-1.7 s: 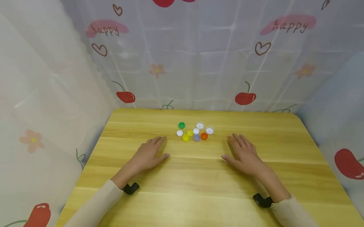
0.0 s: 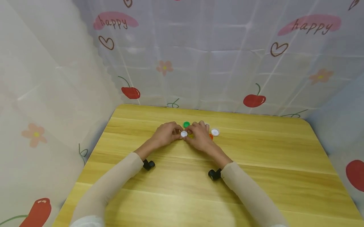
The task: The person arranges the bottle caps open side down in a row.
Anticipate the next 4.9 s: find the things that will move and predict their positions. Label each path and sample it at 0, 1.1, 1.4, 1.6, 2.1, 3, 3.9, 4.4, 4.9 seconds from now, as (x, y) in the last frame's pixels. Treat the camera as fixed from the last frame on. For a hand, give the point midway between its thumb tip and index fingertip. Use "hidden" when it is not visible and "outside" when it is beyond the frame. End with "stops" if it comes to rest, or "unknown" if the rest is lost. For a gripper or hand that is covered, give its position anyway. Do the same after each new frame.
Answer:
white bottle cap with printed top: (184, 134) (196, 154) (195, 156) (194, 154) (194, 155) (189, 155) (154, 160) stops
left hand: (185, 135) (194, 153) (193, 156) (191, 155) (193, 154) (187, 156) (154, 162) (156, 161) (176, 145)
right hand: (186, 135) (198, 155) (198, 157) (197, 155) (198, 156) (191, 157) (157, 163) (161, 162) (194, 141)

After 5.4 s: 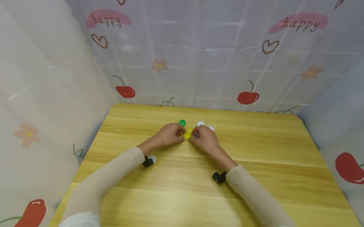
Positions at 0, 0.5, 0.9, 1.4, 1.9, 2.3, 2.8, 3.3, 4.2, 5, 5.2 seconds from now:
plain yellow bottle cap: (187, 136) (187, 134) (190, 140) (195, 149) (195, 153) (193, 152) (196, 149) (196, 150) (164, 158) (161, 158) (161, 158)
left hand: (187, 136) (188, 135) (189, 142) (193, 150) (193, 153) (191, 153) (195, 151) (195, 152) (165, 160) (162, 160) (165, 157)
right hand: (192, 137) (191, 136) (193, 142) (199, 152) (199, 155) (198, 153) (200, 150) (199, 152) (168, 160) (167, 158) (172, 153)

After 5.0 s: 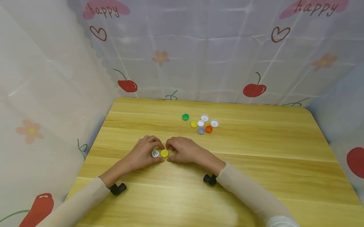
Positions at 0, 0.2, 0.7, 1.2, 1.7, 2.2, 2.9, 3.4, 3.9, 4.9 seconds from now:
green bottle cap: (185, 117) (185, 117) (185, 117) (185, 117) (186, 117) (188, 123) (196, 148) stops
left hand: (165, 155) (168, 152) (176, 128) (185, 118) (186, 119) (188, 124) (195, 149) stops
right hand: (170, 154) (175, 148) (191, 123) (189, 118) (188, 119) (191, 125) (199, 151) (201, 151) (200, 149) (199, 152)

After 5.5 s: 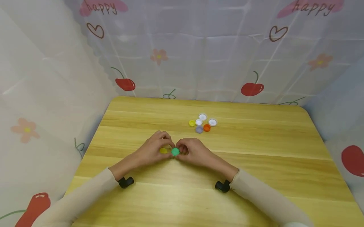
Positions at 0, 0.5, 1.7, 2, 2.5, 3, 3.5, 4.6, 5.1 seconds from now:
yellow bottle cap with printed top: (192, 123) (192, 123) (192, 123) (192, 123) (192, 123) (195, 139) (198, 144) (193, 140) (195, 144)
left hand: (176, 153) (173, 153) (190, 123) (192, 124) (192, 125) (193, 141) (197, 145) (190, 142) (193, 145)
right hand: (178, 154) (175, 154) (193, 123) (195, 125) (196, 125) (198, 141) (202, 146) (201, 142) (199, 145)

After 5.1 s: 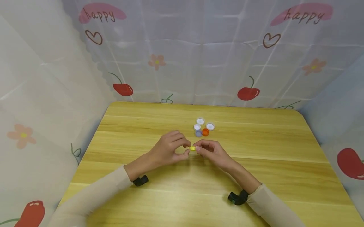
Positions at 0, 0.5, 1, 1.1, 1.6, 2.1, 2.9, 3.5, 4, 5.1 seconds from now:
yellow bottle cap with printed top: (192, 148) (194, 149) (188, 152) (186, 153) (180, 156) stops
gray-blue bottle cap: (198, 134) (198, 134) (198, 134) (198, 134) (198, 134) (198, 134) (198, 134) (199, 133) (198, 133) (199, 153)
left hand: (190, 148) (193, 151) (187, 154) (186, 154) (181, 158) (179, 159) (192, 141) (197, 134) (198, 134) (199, 155)
right hand: (197, 148) (197, 152) (191, 155) (188, 155) (183, 157) (181, 158) (200, 138) (202, 134) (201, 135) (203, 155)

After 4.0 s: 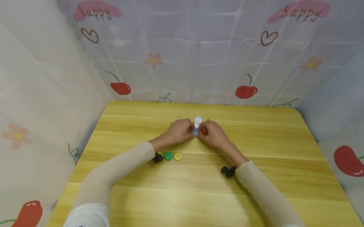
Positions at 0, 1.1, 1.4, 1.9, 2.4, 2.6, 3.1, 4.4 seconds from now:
gray-blue bottle cap: (196, 132) (197, 152) (197, 152) (194, 155) (190, 146) (190, 146) (193, 151) (192, 155)
left hand: (196, 133) (197, 154) (194, 151) (192, 154) (187, 146) (187, 147) (191, 153) (191, 157)
right hand: (199, 134) (200, 154) (200, 154) (199, 157) (197, 152) (197, 148) (197, 152) (195, 157)

